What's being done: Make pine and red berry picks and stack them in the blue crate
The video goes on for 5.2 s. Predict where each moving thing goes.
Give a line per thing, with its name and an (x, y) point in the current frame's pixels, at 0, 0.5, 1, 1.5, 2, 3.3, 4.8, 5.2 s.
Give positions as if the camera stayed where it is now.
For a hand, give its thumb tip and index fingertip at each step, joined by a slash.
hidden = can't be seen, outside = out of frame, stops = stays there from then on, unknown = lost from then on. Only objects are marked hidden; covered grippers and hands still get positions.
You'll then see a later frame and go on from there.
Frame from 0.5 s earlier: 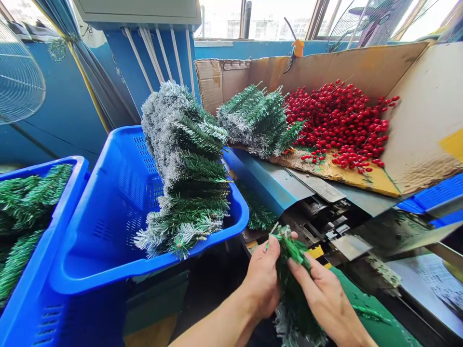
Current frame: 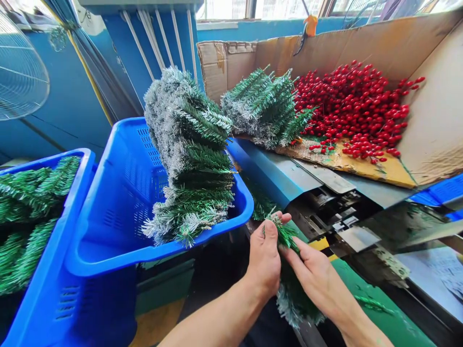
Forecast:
frosted pine sprig bundle: (292, 275) (264, 260) (49, 269) (17, 238) (18, 231) (282, 251) (288, 237) (289, 237)
left hand: (270, 218)/(284, 215) (255, 204)/(269, 214) (152, 243)/(144, 237) (121, 211)/(126, 220) (141, 201)/(131, 212) (283, 198)/(285, 199) (283, 215)/(292, 229) (279, 197)/(284, 204)
right hand: (282, 245)/(272, 241) (274, 225)/(264, 222) (222, 227)/(220, 216) (228, 227)/(223, 214) (182, 203)/(182, 211) (285, 232)/(274, 216) (324, 155)/(324, 147) (332, 160)/(327, 153)

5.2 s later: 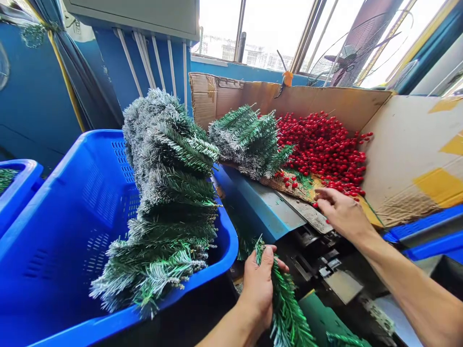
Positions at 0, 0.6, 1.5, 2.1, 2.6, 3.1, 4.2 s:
frosted pine sprig bundle: (284, 299) (312, 328) (378, 316) (363, 300) (351, 293) (365, 303) outside
red berry sprig: (322, 210) hidden hidden (357, 265) (347, 269) (368, 292) (422, 326)
green pine sprig bunch: (245, 239) (245, 239) (245, 239) (245, 239) (245, 239) (250, 228) (333, 325)
left hand: (270, 244)/(274, 249) (280, 254)/(295, 259) (314, 332)/(311, 323) (311, 333)/(313, 327) (261, 234)/(238, 223) (264, 244)/(251, 232) (323, 299)/(314, 299)
right hand: (319, 202)/(313, 193) (294, 292)/(284, 267) (344, 270)/(326, 258) (341, 266)/(362, 241) (340, 280)/(357, 254) (360, 306)/(381, 277) (325, 336)/(304, 317)

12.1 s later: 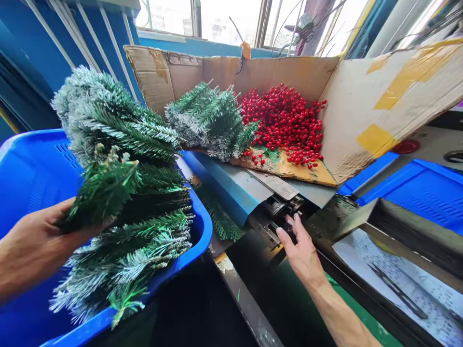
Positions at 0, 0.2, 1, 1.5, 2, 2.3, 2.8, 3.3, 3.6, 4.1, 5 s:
frosted pine sprig bundle: hidden (112, 194) outside (165, 207) (194, 236) (268, 259) (237, 306) (195, 302) (24, 285) (2, 259) hidden
green pine sprig: (221, 218) (221, 218) hidden hidden (254, 224) hidden hidden hidden hidden hidden hidden
right hand: (277, 230)/(290, 212) (281, 238)/(297, 216) (126, 243)/(116, 238) (169, 200)/(178, 192) (277, 243)/(266, 234) (271, 256)/(252, 237) (232, 293)/(219, 288) (212, 289)/(203, 275) (191, 221)/(179, 222) (189, 221)/(184, 229) (105, 246)/(104, 241)

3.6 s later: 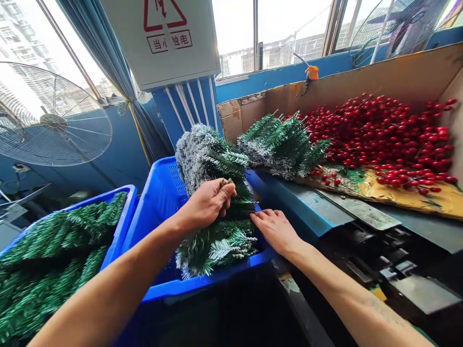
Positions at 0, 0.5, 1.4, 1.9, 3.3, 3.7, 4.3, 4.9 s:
frosted pine sprig bundle: (205, 227) (189, 213) (122, 197) (328, 290) (325, 284) (326, 286) (327, 290) (355, 306)
red berry sprig: hidden hidden hidden hidden (326, 176) (325, 175) (327, 270) (376, 319)
left hand: (240, 181)/(236, 195) (239, 196)/(233, 195) (146, 156)/(137, 169) (316, 206)/(304, 232) (313, 244)/(326, 246) (305, 247)/(318, 261) (307, 239)/(314, 241) (313, 253)/(347, 270)
right hand: (261, 224)/(250, 223) (259, 223)/(255, 229) (215, 224)/(211, 222) (320, 211)/(314, 194) (326, 273)/(312, 259) (337, 176)/(339, 178) (329, 258)/(321, 247) (346, 301)/(332, 274)

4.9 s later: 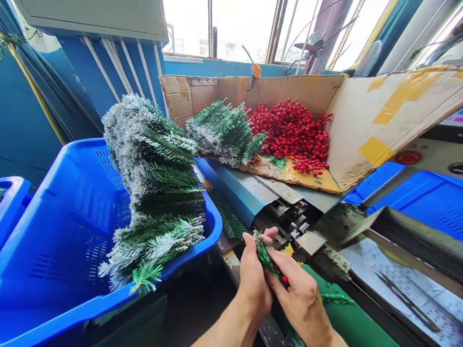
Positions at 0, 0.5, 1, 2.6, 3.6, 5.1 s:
frosted pine sprig bundle: (273, 272) (340, 248) (325, 243) (313, 240) (373, 278) hidden
red berry sprig: (285, 280) hidden hidden (310, 225) (348, 248) hidden
green pine sprig: (230, 220) (230, 220) (230, 220) hidden (265, 246) hidden
left hand: (247, 234)/(270, 243) (277, 259)/(276, 251) (282, 278)/(283, 276) unknown
right hand: (269, 269)/(260, 249) (317, 235)/(306, 225) (305, 229)/(298, 222) (306, 227)/(317, 209) (267, 265)/(258, 270) unknown

